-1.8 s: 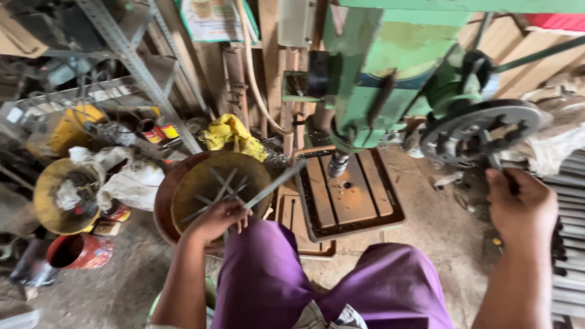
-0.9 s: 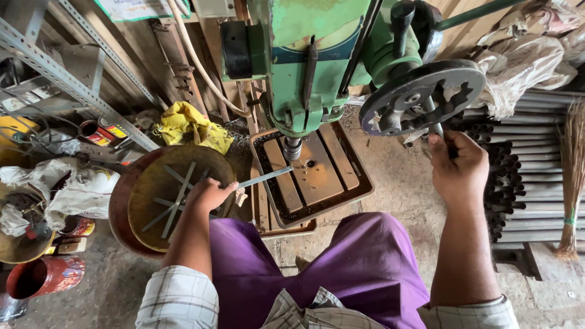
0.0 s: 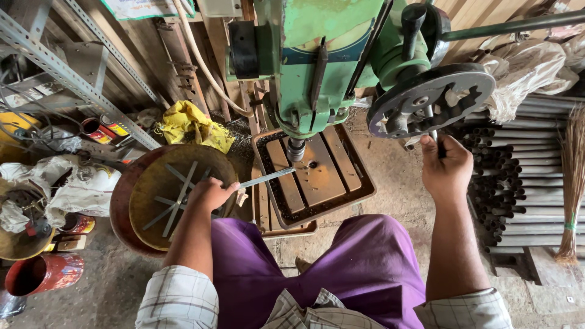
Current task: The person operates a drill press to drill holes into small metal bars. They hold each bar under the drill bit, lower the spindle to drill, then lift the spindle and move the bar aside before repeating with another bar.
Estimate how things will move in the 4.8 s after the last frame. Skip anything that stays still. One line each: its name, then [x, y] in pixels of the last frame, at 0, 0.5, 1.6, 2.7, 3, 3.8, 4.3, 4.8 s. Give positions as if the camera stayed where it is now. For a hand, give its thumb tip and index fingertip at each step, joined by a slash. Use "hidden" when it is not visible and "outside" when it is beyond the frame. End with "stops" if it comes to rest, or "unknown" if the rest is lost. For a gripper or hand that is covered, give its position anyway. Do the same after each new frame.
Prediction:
left hand: [240, 185]/[219, 183] [239, 184]/[220, 184] [265, 182]/[268, 172] [266, 178]/[266, 178] [264, 178]/[266, 179] [264, 180]/[267, 173] [263, 183]/[261, 182] [263, 182]/[260, 181]
right hand: [424, 136]/[425, 142] [423, 135]/[424, 142] [421, 133]/[421, 136] [422, 136]/[426, 150] [421, 136]/[426, 153] [418, 130]/[419, 136] stops

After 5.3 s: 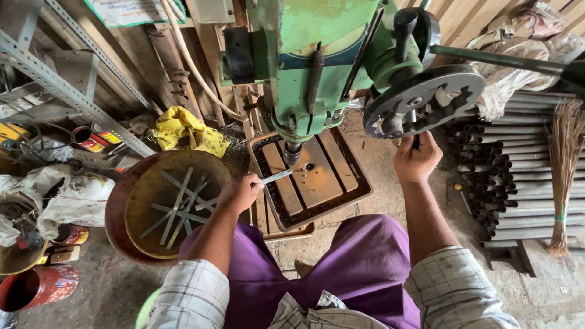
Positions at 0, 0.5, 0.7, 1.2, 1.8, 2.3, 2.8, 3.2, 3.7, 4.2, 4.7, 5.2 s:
flat metal bar: [245, 188] [246, 189] [245, 189] [245, 189] [234, 182] [248, 172] [250, 182] [248, 185] stops
drill press feed handle: [415, 135] [415, 138] [415, 139] [426, 135] [440, 135] [440, 138] [437, 134] [434, 136] [429, 136] [428, 137] [423, 139] [421, 137]
left hand: [260, 185]/[259, 185] [262, 186]/[261, 185] [262, 186]/[261, 185] [262, 187]/[261, 185] [233, 192]/[236, 188] [252, 182]/[248, 186] [241, 189]/[256, 174] [246, 192]/[257, 180] [248, 191]/[258, 180] [249, 190]/[259, 180] [250, 189]/[260, 179] [258, 186]/[261, 178]
right hand: [411, 128]/[409, 130] [411, 130]/[409, 126] [410, 130]/[409, 125] [421, 139]/[416, 153] [433, 142]/[439, 153] [429, 142]/[440, 158] [426, 141]/[434, 155] [422, 140]/[430, 156] [417, 138]/[424, 154] [414, 136]/[420, 153] [413, 131]/[418, 149] [413, 130]/[415, 144]

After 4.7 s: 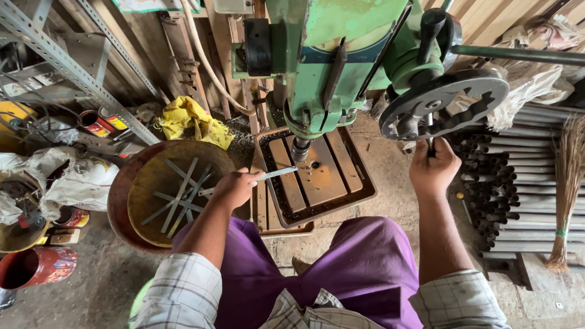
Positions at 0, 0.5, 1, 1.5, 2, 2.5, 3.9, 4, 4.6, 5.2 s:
flat metal bar: [180, 202] [180, 202] [180, 202] [180, 202] [180, 202] [180, 202] [180, 202] [178, 210] [202, 183] [247, 182]
drill press feed handle: [431, 142] [429, 140] [426, 139] [427, 140] [425, 141] [418, 139] hidden hidden [455, 142] [445, 140]
left hand: [252, 184]/[263, 174] [261, 181]/[264, 173] [262, 181]/[263, 175] [263, 181]/[264, 176] [263, 181]/[266, 176] [263, 181]/[267, 177] [164, 241]/[166, 238] [175, 223]/[180, 214] [212, 179]/[218, 173] [267, 175]/[260, 178]
right hand: [421, 134]/[424, 152] [421, 133]/[422, 147] [419, 133]/[421, 145] [422, 134]/[420, 140] [421, 133]/[419, 131] [414, 131]/[412, 140] [439, 132]/[437, 129] [441, 132]/[440, 130] [441, 143]/[442, 152] [429, 142]/[428, 151]

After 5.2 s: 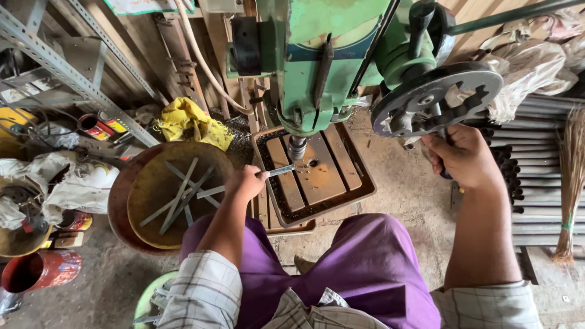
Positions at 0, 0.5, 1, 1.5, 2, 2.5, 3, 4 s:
flat metal bar: [247, 181] [248, 183] [249, 183] [248, 181] [248, 182] [248, 182] [247, 181] [222, 171]
drill press feed handle: [442, 133] [438, 135] [428, 134] [426, 131] [426, 133] [423, 132] [423, 132] [446, 125]
left hand: [267, 174]/[260, 177] [269, 176]/[263, 180] [269, 175]/[262, 178] [267, 177]/[262, 176] [267, 178]/[262, 176] [267, 178]/[262, 176] [265, 176]/[262, 177] [230, 171]/[234, 170]
right hand: [427, 136]/[425, 145] [421, 134]/[420, 144] [417, 124]/[420, 131] [416, 121]/[422, 127] [418, 125]/[420, 129] [414, 124]/[418, 124] [415, 119]/[417, 126] [433, 130]/[434, 135]

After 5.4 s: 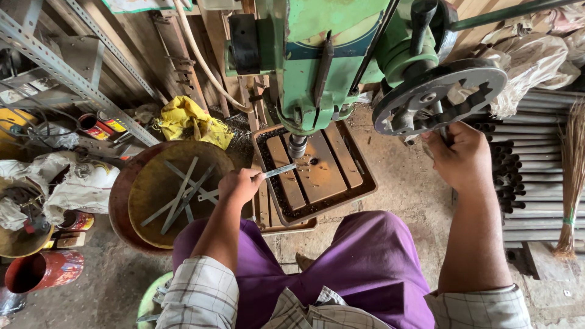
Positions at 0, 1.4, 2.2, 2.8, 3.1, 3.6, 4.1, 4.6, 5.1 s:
flat metal bar: [248, 182] [246, 182] [248, 182] [248, 181] [248, 184] [247, 181] [193, 203] hidden hidden
drill press feed handle: [444, 131] [426, 130] [426, 130] [426, 132] [420, 131] [463, 124] [461, 128] [458, 133] [456, 137]
left hand: [264, 175]/[260, 174] [266, 178]/[261, 174] [267, 179]/[263, 176] [267, 178]/[262, 174] [268, 180]/[264, 178] [267, 178]/[264, 178] [199, 202]/[194, 203] [135, 263]/[137, 262] [194, 216]/[192, 216]
right hand: [428, 133]/[428, 137] [418, 120]/[420, 124] [419, 120]/[422, 130] [418, 124]/[418, 126] [412, 117]/[409, 109] [446, 132]/[452, 145] [432, 124]/[433, 130] [410, 128]/[415, 133] [429, 141]/[438, 143]

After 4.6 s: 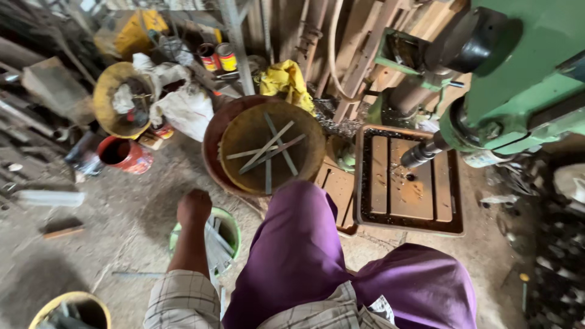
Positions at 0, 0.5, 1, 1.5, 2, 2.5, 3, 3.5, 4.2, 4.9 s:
flat metal bar: [268, 172] [268, 172] [310, 184] [360, 199] [333, 152] [337, 166] stops
drill press feed handle: outside outside outside outside outside outside outside [573, 204] [567, 201] [561, 198]
left hand: [204, 192]/[204, 192] [263, 176]/[260, 175] [247, 190]/[248, 188] [352, 196]/[348, 195] [328, 155]/[319, 156] [333, 166]/[320, 158] [334, 166]/[321, 160] [335, 166]/[322, 159] [344, 170]/[344, 165] [345, 169]/[343, 167]
right hand: [553, 192]/[554, 199] [576, 215]/[581, 221] outside outside [576, 210]/[584, 209] [581, 206]/[584, 205] [561, 201]/[572, 224] [556, 192]/[557, 201] [561, 189]/[560, 191] [555, 186]/[556, 199]

